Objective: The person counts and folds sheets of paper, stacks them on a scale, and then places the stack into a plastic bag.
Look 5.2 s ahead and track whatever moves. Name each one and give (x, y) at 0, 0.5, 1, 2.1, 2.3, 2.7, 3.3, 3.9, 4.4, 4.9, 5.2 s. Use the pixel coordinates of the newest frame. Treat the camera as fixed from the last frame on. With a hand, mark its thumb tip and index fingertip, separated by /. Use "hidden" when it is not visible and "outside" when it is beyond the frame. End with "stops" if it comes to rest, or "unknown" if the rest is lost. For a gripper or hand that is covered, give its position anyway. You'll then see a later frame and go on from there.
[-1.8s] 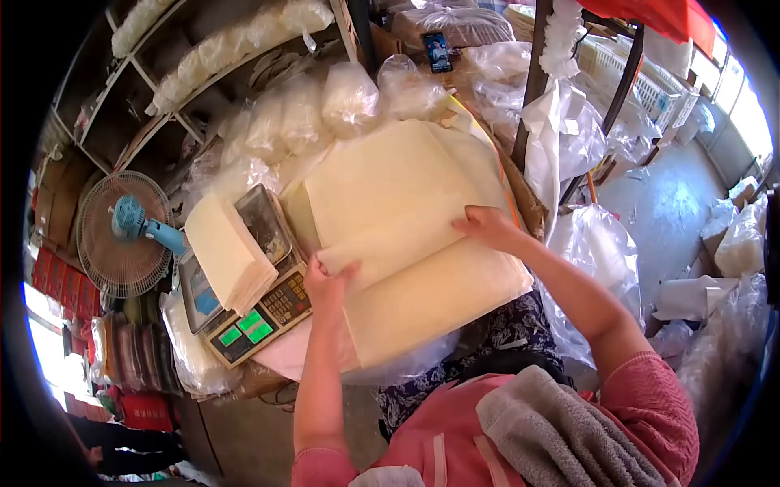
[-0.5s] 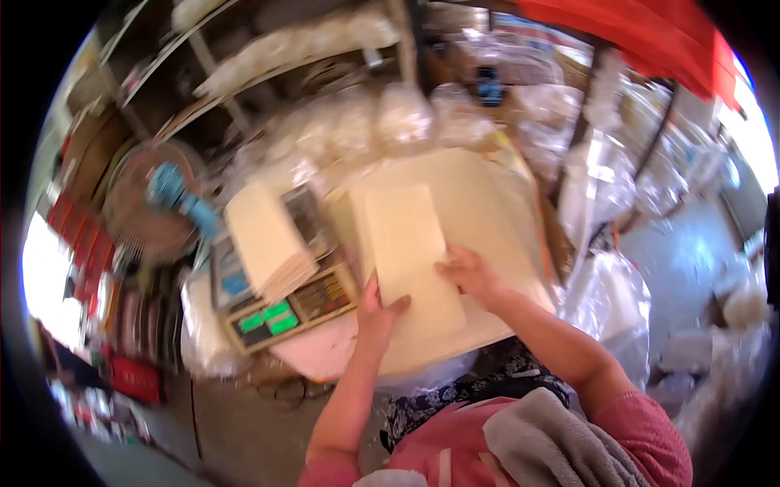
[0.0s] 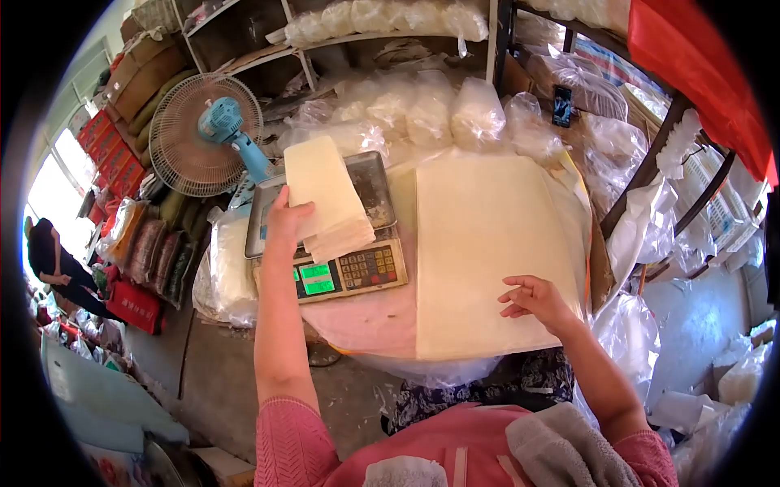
cream paper sheet: (494, 253) (494, 253) (510, 260) (514, 264) (504, 271) (498, 242) (498, 239) (500, 242) (489, 244) (494, 254) (496, 254)
left hand: (310, 201)/(292, 184) (325, 207)/(323, 189) (420, 312)/(434, 308) (434, 312)/(445, 306) (432, 304)/(436, 299) (435, 267)/(420, 243) (479, 300)/(472, 263) (439, 293)/(451, 274) (432, 268)/(399, 236) (460, 277)/(439, 247) (467, 299)/(470, 264)
right hand: (513, 293)/(506, 282) (485, 322)/(479, 315) (494, 292)/(495, 289) (564, 336)/(546, 325) (583, 314)/(573, 301) (554, 262)/(560, 266) (551, 259)/(563, 243) (523, 278)/(523, 254) (537, 285)/(525, 265) (540, 281)/(545, 280) (520, 288)/(531, 241)

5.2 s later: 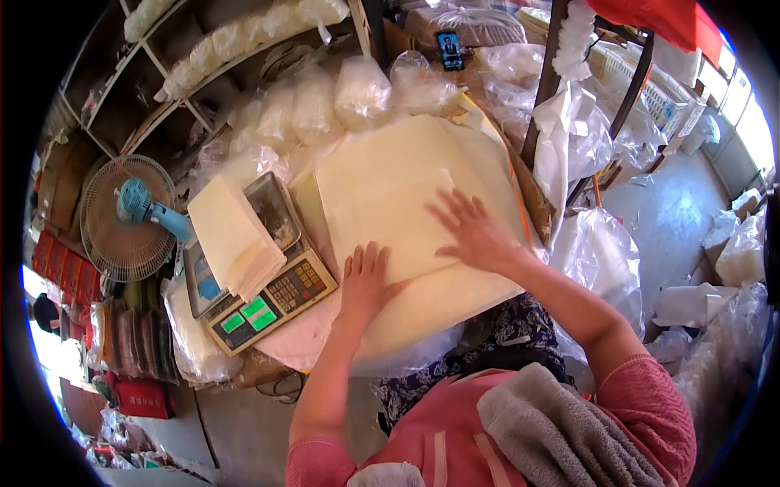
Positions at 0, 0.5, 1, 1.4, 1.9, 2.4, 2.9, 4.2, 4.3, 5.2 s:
cream paper sheet: (405, 229) (405, 226) (409, 227) (367, 235) (217, 228) (230, 228) (236, 235) stops
left hand: (396, 283)/(384, 248) (361, 234)/(332, 222) (394, 234)/(369, 214) (386, 268)/(357, 250) (218, 245)/(202, 228) (211, 192)/(187, 193) (249, 203)/(228, 203) unknown
right hand: (442, 254)/(433, 204) (461, 213)/(477, 220) (437, 224)/(430, 198) (419, 283)/(415, 255) (424, 288)/(417, 263) stops

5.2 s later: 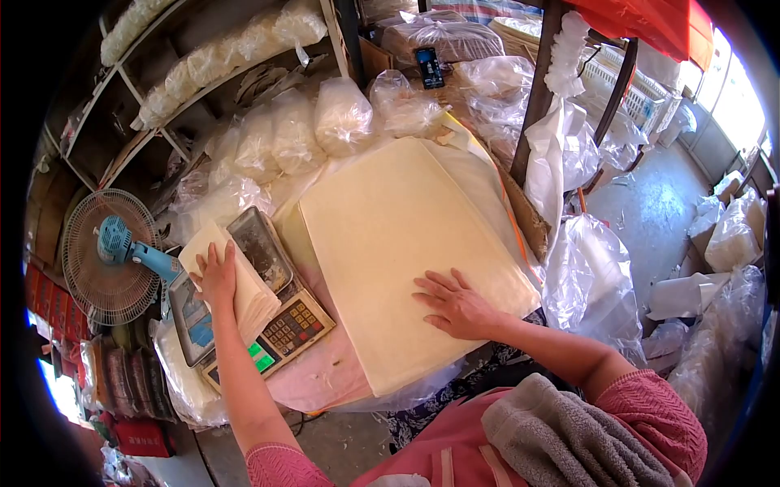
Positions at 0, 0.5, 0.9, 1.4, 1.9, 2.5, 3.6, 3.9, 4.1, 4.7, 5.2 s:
cream paper sheet: (408, 256) (408, 256) (408, 256) (408, 256) (408, 256) (412, 262) (415, 241) (423, 263) (419, 267) (399, 240) (405, 242)

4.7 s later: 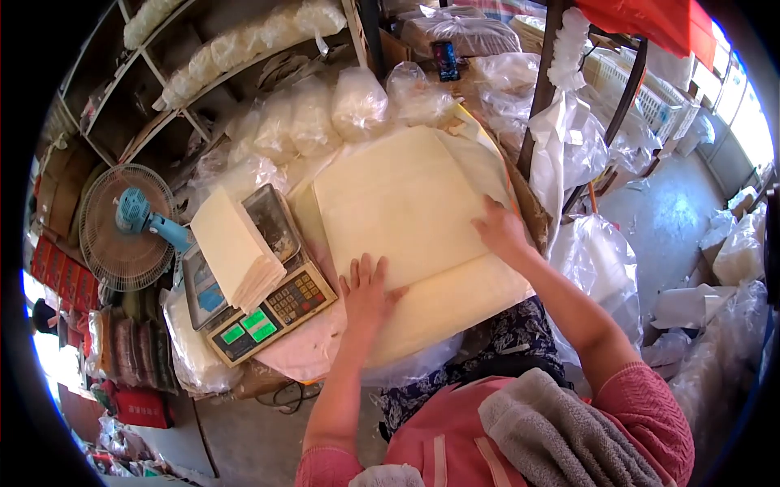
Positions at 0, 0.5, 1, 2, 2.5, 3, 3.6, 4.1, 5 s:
cream paper sheet: (405, 222) (410, 224) (403, 267) (408, 255) (406, 237) (422, 236) (414, 229) (414, 233) (217, 228)
left hand: (402, 290)/(381, 261) (364, 298)/(369, 280) (357, 295)/(350, 280) (366, 293)/(356, 274) (393, 250)/(369, 229) (390, 252)/(371, 228) (393, 248)/(374, 218) (391, 252)/(372, 228) (226, 262)/(199, 244)
right hand: (472, 221)/(478, 202) (435, 269)/(422, 246) (467, 290)/(448, 276) (465, 279)/(451, 244) (439, 232)/(434, 201) (438, 91)/(451, 83) (426, 73)/(438, 68) (393, 112)/(392, 112) (387, 275)/(381, 253)

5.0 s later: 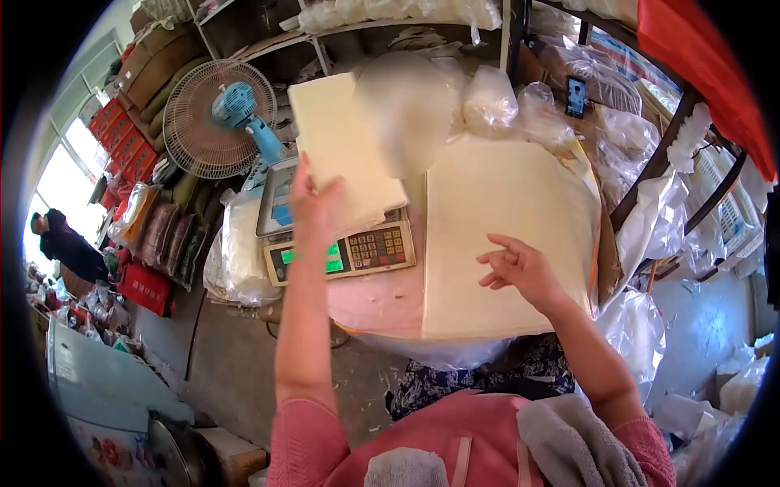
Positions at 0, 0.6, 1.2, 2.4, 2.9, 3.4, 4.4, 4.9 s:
cream paper sheet: (345, 149) (336, 170) stops
cream paper sheet: (502, 234) (502, 234) (502, 234) (544, 209) (523, 263) (513, 228) (529, 223) (501, 257)
left hand: (343, 183)/(316, 156) (360, 197)/(333, 135) (405, 423)/(423, 382) (485, 310)/(478, 284) (442, 295)/(450, 287) (447, 247)/(431, 228) (450, 263)/(457, 234) (458, 300)/(460, 284)
right hand: (495, 259)/(490, 238) (507, 291)/(501, 284) (476, 329)/(477, 321) (574, 267)/(565, 240) (592, 306)/(577, 294) (571, 242)/(569, 236) (508, 265)/(500, 235) (548, 303)/(546, 288)

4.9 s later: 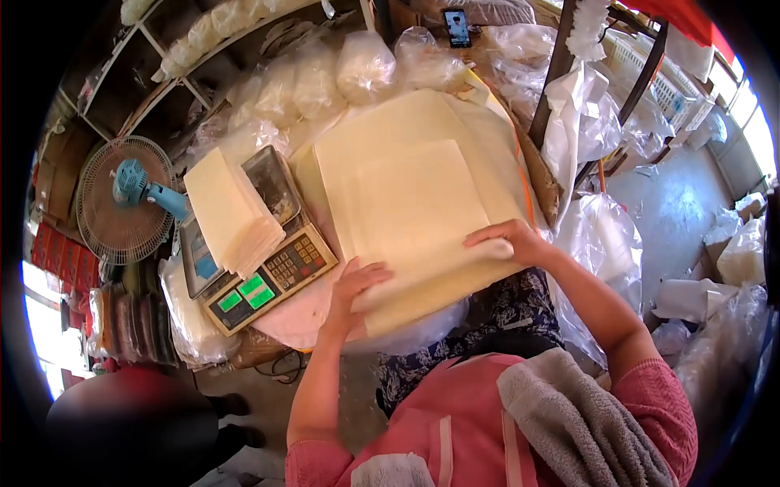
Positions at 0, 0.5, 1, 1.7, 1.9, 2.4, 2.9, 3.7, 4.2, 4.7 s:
cream paper sheet: (412, 225) (411, 204) (414, 210) (380, 218) (332, 214) (222, 204) (231, 208) (224, 201) stops
cream paper sheet: (433, 295) (433, 295) (433, 295) (433, 295) (433, 295) (433, 295) (433, 295) (381, 206) (400, 166) (426, 216)
left hand: (384, 287)/(380, 269) (408, 272)/(388, 233) (366, 224)/(341, 208) (381, 236)/(339, 221) (341, 244)/(303, 215) (215, 221)/(204, 206) (225, 216)/(210, 201) (404, 296)/(406, 276) (389, 277)/(372, 252) (359, 272)/(357, 265)
right hand: (483, 252)/(476, 238) (454, 226)/(453, 178) (469, 201)/(482, 200) (432, 239)/(438, 206) (426, 271)/(421, 242) (429, 270)/(420, 244) (414, 306)/(399, 289) (422, 278)/(405, 251) (456, 248)/(430, 225) (533, 226)/(518, 204)

